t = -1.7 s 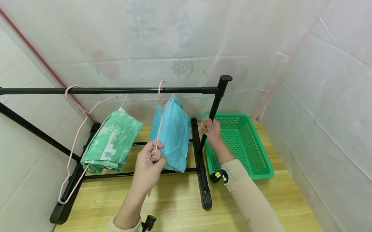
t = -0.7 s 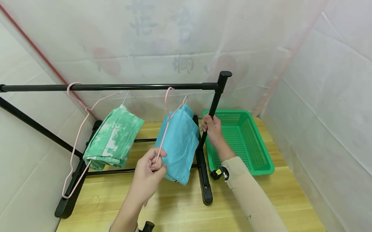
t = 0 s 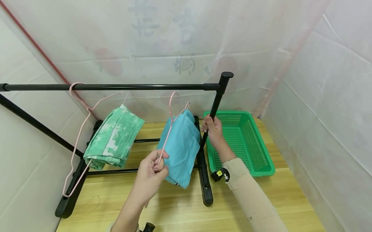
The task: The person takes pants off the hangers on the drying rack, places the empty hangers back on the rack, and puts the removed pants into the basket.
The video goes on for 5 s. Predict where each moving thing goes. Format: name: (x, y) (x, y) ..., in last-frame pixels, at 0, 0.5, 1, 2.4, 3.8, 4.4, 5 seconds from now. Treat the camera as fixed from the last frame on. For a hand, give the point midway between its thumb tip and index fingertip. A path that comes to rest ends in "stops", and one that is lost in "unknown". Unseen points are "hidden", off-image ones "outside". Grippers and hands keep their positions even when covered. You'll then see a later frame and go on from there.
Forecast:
pink wire hanger: (167, 137) (167, 138) (167, 138) (166, 139) (162, 139) (161, 138) (159, 136)
left hand: (169, 166) (169, 166) (168, 167) (167, 168) (161, 161) (161, 159) (160, 157)
right hand: (210, 121) (211, 117) (212, 129) (191, 146) (191, 141) (190, 139) (188, 141)

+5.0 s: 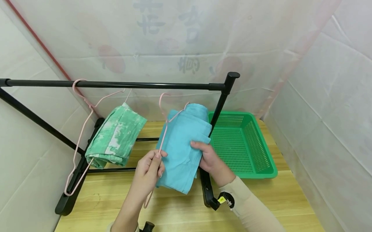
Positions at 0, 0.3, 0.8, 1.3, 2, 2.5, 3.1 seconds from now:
pink wire hanger: (163, 136) (162, 135) (157, 135) (156, 134) (154, 133) (153, 133) (149, 133)
left hand: (164, 156) (163, 154) (159, 152) (158, 150) (156, 149) (156, 148) (153, 148)
right hand: (191, 141) (192, 144) (193, 148) (192, 151) (192, 155) (193, 158) (194, 159)

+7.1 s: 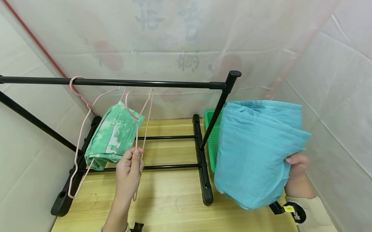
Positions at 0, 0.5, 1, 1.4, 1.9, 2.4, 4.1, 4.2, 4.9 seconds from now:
blue folded pants: hidden hidden hidden (235, 140) (238, 149) (238, 147) (232, 149) (236, 149) (237, 147)
pink wire hanger: hidden (139, 135) (141, 136) (141, 136) (142, 137) (143, 137) (146, 137) stops

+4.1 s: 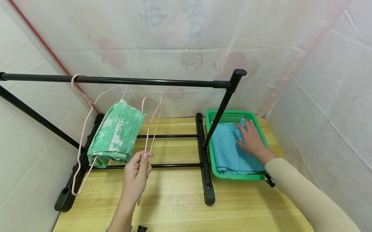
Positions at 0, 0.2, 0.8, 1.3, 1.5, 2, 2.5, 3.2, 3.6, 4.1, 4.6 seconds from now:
blue folded pants: (235, 150) (239, 149) (240, 147) (238, 147) (238, 147) (236, 147) (236, 146) (237, 146) (237, 147) (244, 144) (244, 144)
right hand: (241, 132) (228, 141) (222, 148) (221, 140) unknown

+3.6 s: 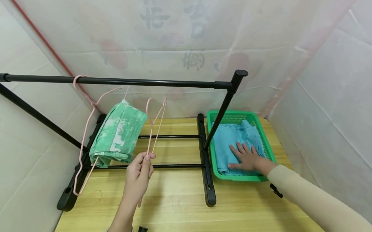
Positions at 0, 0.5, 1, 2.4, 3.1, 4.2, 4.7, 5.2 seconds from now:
pink wire hanger: (151, 137) (152, 137) (153, 138) (163, 118) (169, 115) (172, 116) (176, 118) (181, 119)
left hand: (153, 158) (154, 158) (155, 159) (164, 139) (172, 134) (174, 134) (178, 135) (182, 138)
right hand: (233, 156) (223, 115) (217, 121) stops

